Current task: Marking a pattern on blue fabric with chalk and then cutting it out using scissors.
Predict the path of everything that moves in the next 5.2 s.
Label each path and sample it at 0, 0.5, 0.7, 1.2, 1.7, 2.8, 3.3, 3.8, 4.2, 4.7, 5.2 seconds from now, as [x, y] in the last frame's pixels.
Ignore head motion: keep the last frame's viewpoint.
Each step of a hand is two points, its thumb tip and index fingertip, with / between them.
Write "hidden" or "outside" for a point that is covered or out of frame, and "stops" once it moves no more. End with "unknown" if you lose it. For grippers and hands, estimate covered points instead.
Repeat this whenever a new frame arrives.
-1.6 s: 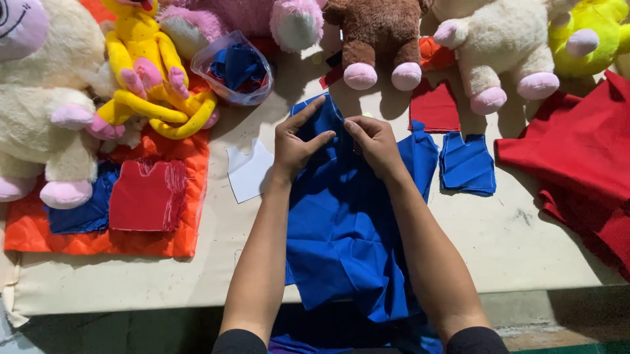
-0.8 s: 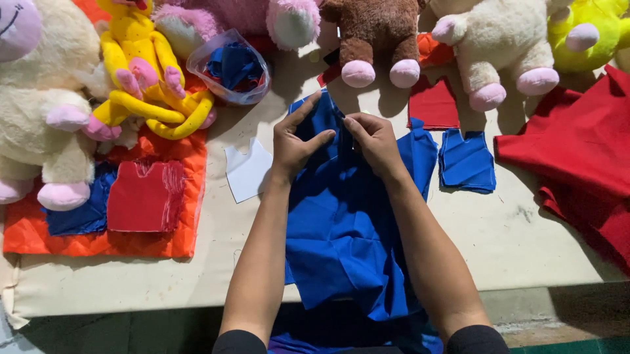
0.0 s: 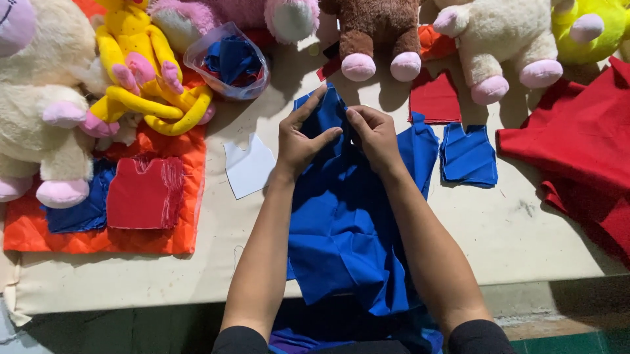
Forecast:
black thread snips: [348, 113] [349, 112] [350, 112] [353, 109] [355, 109] [365, 109] [357, 112] [356, 115] [359, 120] [367, 117] [361, 116]
left hand: [344, 130]/[323, 85] [346, 132]/[326, 86] [348, 132]/[328, 86] [355, 136]/[335, 88] [356, 138]/[336, 91] [351, 140]/[328, 87] [325, 116]/[326, 101] [312, 115]/[313, 90] [318, 120]/[300, 84] [334, 134]/[322, 90] [336, 131]/[334, 108]
right hand: [349, 109]/[340, 111] [351, 108]/[342, 109] [350, 106]/[341, 108] [354, 104]/[344, 105] [354, 104]/[343, 105] [365, 99]/[355, 107] [340, 117]/[343, 115] [342, 125]/[344, 116] [347, 133]/[348, 124] [361, 114]/[352, 115] [347, 128]/[344, 122]

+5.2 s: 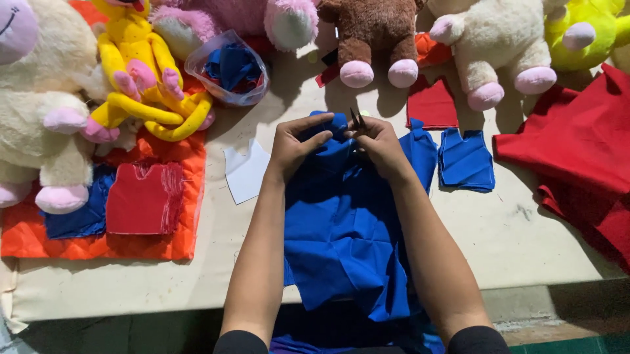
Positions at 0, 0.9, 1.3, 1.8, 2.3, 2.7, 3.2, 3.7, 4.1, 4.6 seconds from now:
left hand: [334, 137]/[332, 114] [332, 131]/[322, 102] [340, 149]/[338, 114] [341, 151]/[338, 113] [342, 150]/[340, 112] [342, 153]/[339, 113] [344, 153]/[341, 114] [346, 153]/[343, 113] [348, 153]/[345, 113] [338, 139]/[338, 108]
right hand: [345, 133]/[342, 128] [366, 113]/[358, 141] [359, 122]/[362, 143] [354, 123]/[358, 144] stops

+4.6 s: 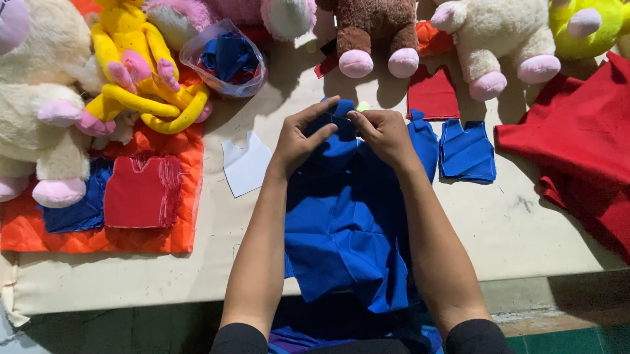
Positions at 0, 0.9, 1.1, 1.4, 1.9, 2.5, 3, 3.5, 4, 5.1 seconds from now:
black thread snips: [348, 118] [345, 121] [345, 121] [344, 121] [343, 122] [343, 124] [342, 125] [341, 125] [345, 123] [372, 102]
left hand: [337, 129]/[337, 98] [346, 144]/[344, 103] [346, 144]/[344, 102] [348, 147]/[346, 103] [349, 149]/[344, 96] [348, 153]/[342, 92] [347, 154]/[340, 92] [350, 157]/[344, 94] [347, 153]/[337, 90] [336, 113]/[331, 87]
right hand: [350, 111]/[355, 137] [352, 115]/[357, 135] [352, 113]/[355, 136] [345, 116]/[352, 137] [347, 116]/[355, 138] [345, 117]/[351, 139] [343, 118]/[352, 140] [342, 120]/[350, 140] [345, 114]/[345, 132] [349, 106]/[355, 109]

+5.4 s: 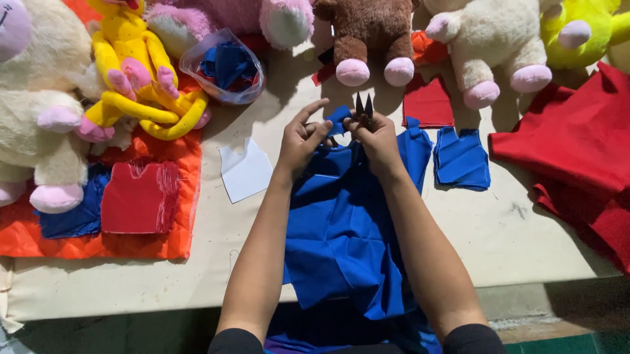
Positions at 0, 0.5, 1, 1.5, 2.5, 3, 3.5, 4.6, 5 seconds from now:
black thread snips: [364, 112] [350, 116] [337, 125] [336, 125] [337, 123] [336, 125] [337, 123] [340, 122] [342, 119]
small blue fabric piece: [339, 120] [327, 119] [306, 100] [307, 100] [321, 106] [321, 111] [323, 110] [327, 112] [329, 113]
left hand: [331, 125]/[324, 98] [333, 126]/[336, 111] [307, 113]/[295, 88] [314, 115]/[298, 88] [325, 123]/[311, 92] [331, 127]/[320, 96] [331, 125]/[319, 93] [337, 130]/[324, 93] [339, 132]/[323, 89]
right hand: [342, 117]/[346, 121] [333, 126]/[333, 124] [339, 118]/[326, 136] [338, 118]/[327, 137] [338, 116]/[328, 135] [336, 117]/[327, 136] [339, 116]/[329, 135] [341, 116]/[333, 136] [342, 116]/[335, 137]

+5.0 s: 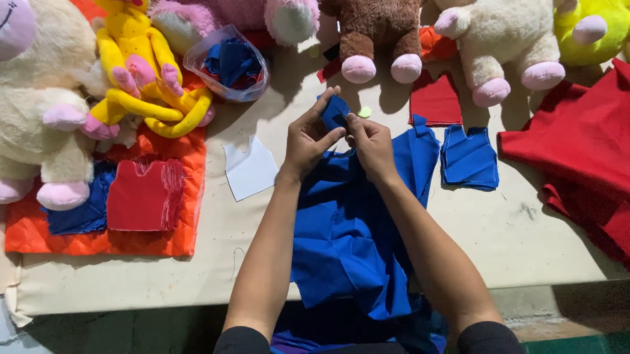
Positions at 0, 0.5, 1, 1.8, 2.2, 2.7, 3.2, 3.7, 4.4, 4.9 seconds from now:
black thread snips: [348, 118] [350, 118] [352, 117] [371, 108] [354, 115] [354, 117] [354, 116] [359, 113] [381, 107] [380, 108]
small blue fabric piece: [335, 112] [339, 114] [339, 115] [328, 108] [340, 120] [343, 122] [343, 123] [341, 121] [347, 136] [341, 129]
left hand: [345, 131]/[329, 87] [348, 134]/[333, 88] [351, 135]/[333, 86] [335, 124]/[308, 82] [351, 138]/[334, 89] [355, 142]/[341, 92] [356, 142]/[342, 92] [354, 140]/[335, 88] [349, 155]/[352, 100] [349, 135]/[344, 100]
right hand: [348, 114]/[340, 135] [350, 113]/[348, 140] [352, 109]/[352, 142] [379, 106]/[359, 122] [354, 112]/[348, 143] [358, 110]/[357, 142] [355, 110]/[352, 139] [363, 106]/[355, 129] [365, 114]/[365, 114] [361, 111]/[364, 115]

